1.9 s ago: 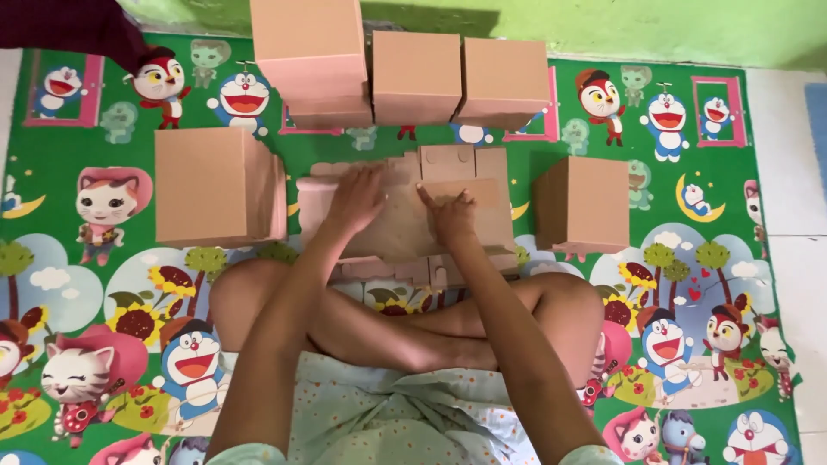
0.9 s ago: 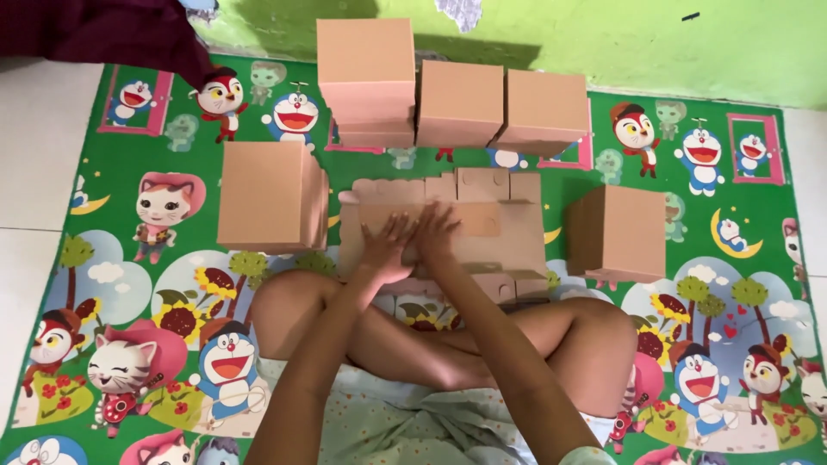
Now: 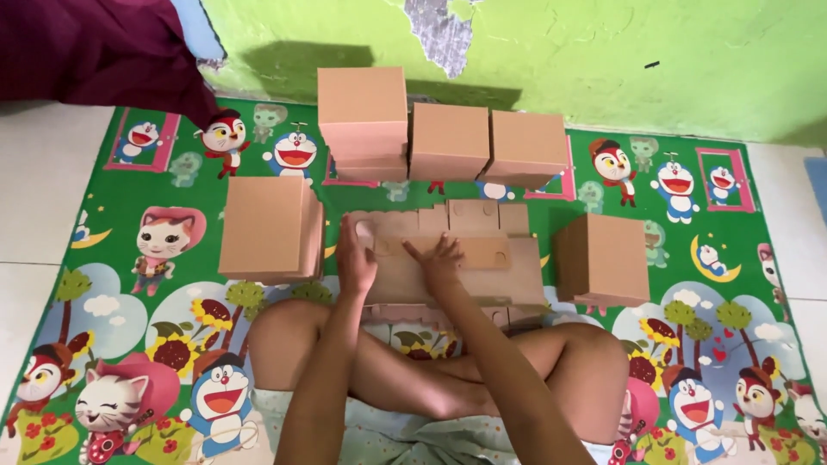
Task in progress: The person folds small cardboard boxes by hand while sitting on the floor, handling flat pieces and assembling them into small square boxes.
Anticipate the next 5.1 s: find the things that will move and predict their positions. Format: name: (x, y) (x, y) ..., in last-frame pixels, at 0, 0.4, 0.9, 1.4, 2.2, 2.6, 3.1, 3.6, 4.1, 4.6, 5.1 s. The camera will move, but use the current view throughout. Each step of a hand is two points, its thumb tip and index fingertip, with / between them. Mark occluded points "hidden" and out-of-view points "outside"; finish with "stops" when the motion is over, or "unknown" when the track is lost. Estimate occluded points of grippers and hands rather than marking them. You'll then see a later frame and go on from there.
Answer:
brown cardboard folding box: (442, 267) (451, 273) (453, 265) (444, 265) (447, 270) (453, 275) (485, 234) (435, 263) (419, 277) (407, 286) (468, 234)
left hand: (368, 250)/(349, 216) (364, 269)/(364, 246) (370, 288)/(376, 247) (398, 282)/(383, 257) (372, 277)/(366, 283) (376, 281)/(372, 287) (466, 249)/(453, 232) (430, 269)/(424, 262) (449, 311)/(446, 296) (446, 314)/(433, 291) (493, 294)/(505, 294)
right hand: (436, 270)/(405, 241) (419, 269)/(400, 242) (403, 254)/(373, 234) (362, 249)/(353, 234) (489, 335)/(477, 329) (496, 297)/(505, 310) (505, 283)/(493, 289) (494, 278)/(503, 300) (476, 303)/(468, 296) (465, 316)/(463, 311) (551, 311)/(552, 309)

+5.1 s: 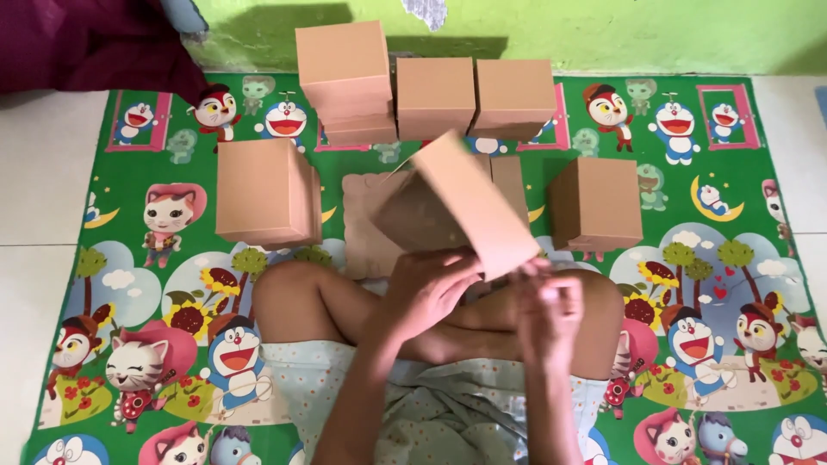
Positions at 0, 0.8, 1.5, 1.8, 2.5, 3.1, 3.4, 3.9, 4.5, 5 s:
brown cardboard folding box: (452, 209) (423, 221) (418, 217) (417, 217) (406, 209) (410, 214) (404, 218) (396, 225) (392, 232) (390, 235)
left hand: (477, 270)/(490, 269) (428, 321)/(420, 299) (419, 293)/(413, 293) (429, 280)/(425, 275) (442, 276)/(436, 264) (431, 237)/(430, 238) (464, 216)/(442, 207) (433, 229)/(425, 214) (443, 258)/(436, 246) (442, 253)/(434, 249)
right hand: (543, 285)/(545, 282) (442, 285)/(456, 292) (472, 257)/(468, 262) (451, 268)/(455, 276) (454, 275)/(455, 263) (457, 262)/(464, 263) (435, 268)/(446, 258) (445, 256)/(450, 255) stops

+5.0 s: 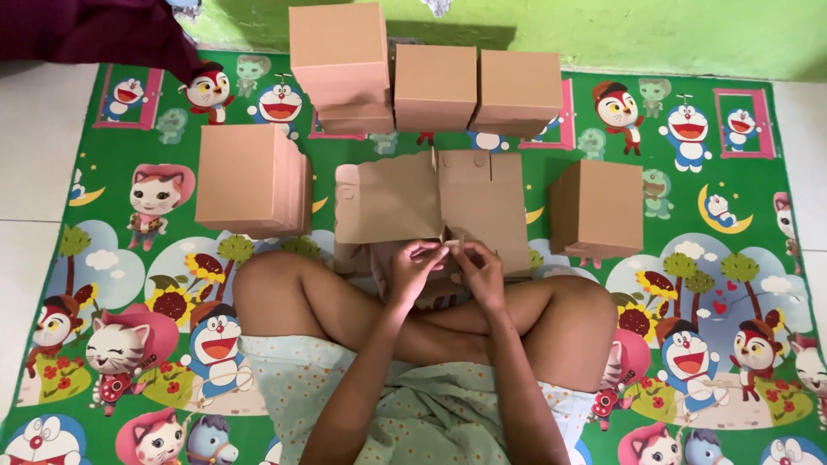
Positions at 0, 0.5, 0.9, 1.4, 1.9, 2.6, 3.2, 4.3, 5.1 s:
brown cardboard folding box: (395, 230) (402, 228) (404, 227) (410, 221) (410, 213) (433, 221) (423, 221) (404, 223) (413, 220)
left hand: (447, 251)/(440, 246) (443, 243)/(442, 239) (447, 256)/(445, 254) (380, 263)/(386, 251) (398, 294)/(411, 288) (402, 298)/(400, 276) (413, 250)/(417, 250) (436, 249)/(434, 250) (446, 249)/(450, 243)
right hand: (453, 248)/(453, 250) (453, 259)/(446, 244) (454, 266)/(463, 260) (466, 267)/(465, 272) (454, 215)/(465, 223) (477, 231)/(486, 211) (432, 252)/(443, 252) (453, 254)/(450, 250) (444, 250)/(449, 246)

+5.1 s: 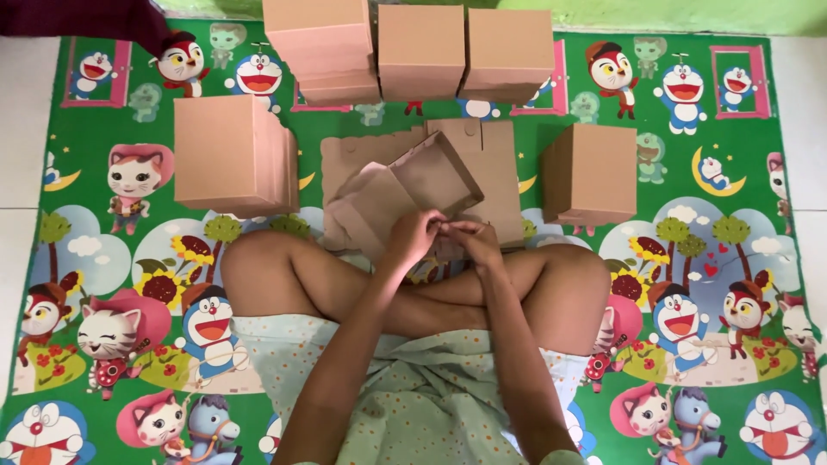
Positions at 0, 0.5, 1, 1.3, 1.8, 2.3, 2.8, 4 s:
brown cardboard folding box: (406, 196) (410, 207) (426, 182) (432, 189) (438, 197) (435, 212) (426, 216) (405, 210)
left hand: (441, 225)/(444, 218) (444, 233)/(442, 241) (441, 223)/(446, 219) (388, 234)/(388, 212) (386, 249)/(388, 249) (397, 254)/(390, 256) (405, 272)/(406, 264) (427, 283)/(419, 264)
right hand: (439, 226)/(443, 222) (481, 213)/(483, 216) (496, 220)/(496, 225) (489, 230)/(499, 229) (390, 245)/(400, 247) (425, 267)/(427, 278) (427, 271)/(430, 279) (441, 273)/(438, 272)

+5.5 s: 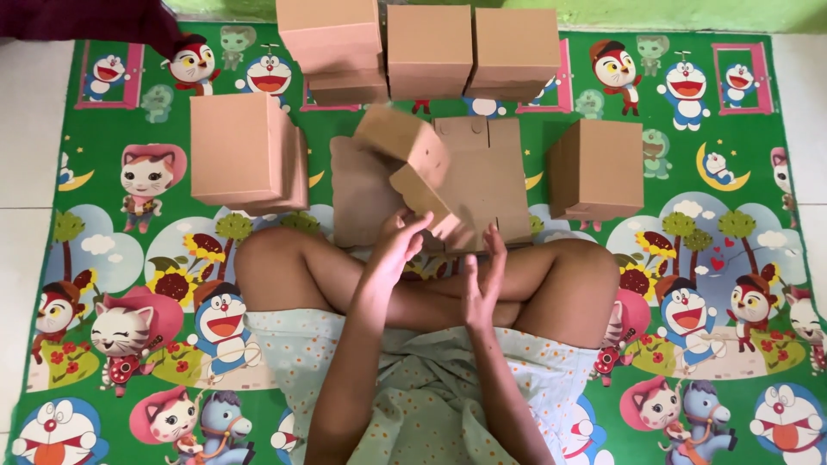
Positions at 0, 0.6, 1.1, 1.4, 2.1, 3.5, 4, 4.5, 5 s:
brown cardboard folding box: (413, 171) (456, 218) (433, 225) (431, 245) (402, 233) (430, 205) (437, 194) (436, 181) (432, 187)
left hand: (432, 212)/(428, 215) (362, 212)/(409, 215) (455, 241)/(446, 241) (460, 252)/(457, 243) (450, 251)/(437, 238) (408, 186)/(400, 165) (392, 159)/(391, 128) (410, 188)/(378, 172) (392, 225)/(392, 220)
right hand: (469, 256)/(495, 229) (503, 242)/(503, 228) (472, 245)/(474, 238) (479, 232)/(476, 231) (458, 249)/(450, 238) (485, 194)/(507, 151) (484, 161)/(488, 130) (470, 188)/(492, 178) (458, 222)/(469, 209)

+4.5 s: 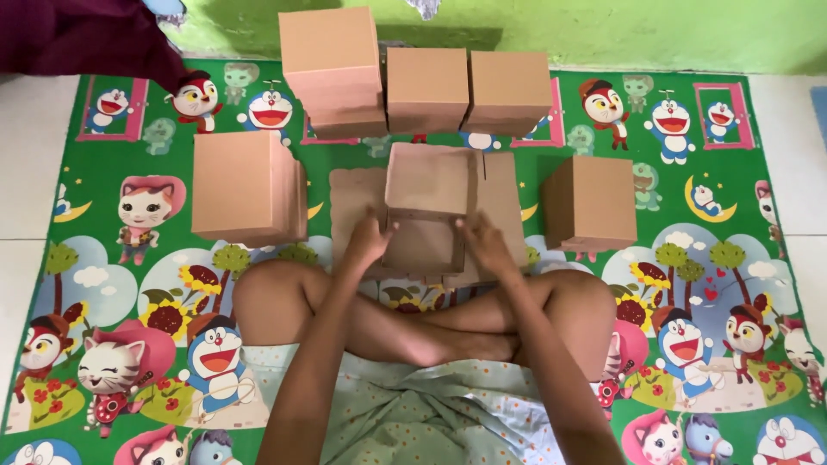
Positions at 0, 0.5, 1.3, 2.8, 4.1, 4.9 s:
brown cardboard folding box: (426, 213) (423, 219) (423, 222) (417, 245) (478, 105) (417, 48)
left hand: (401, 221)/(369, 204) (383, 256)/(383, 250) (382, 187)/(364, 173) (397, 265)/(380, 232) (397, 281)/(384, 232) (377, 254)/(382, 219)
right hand: (459, 221)/(481, 210) (448, 254)/(459, 240) (468, 188)/(475, 180) (442, 265)/(447, 261) (530, 136)/(528, 122) (429, 101)/(419, 65)

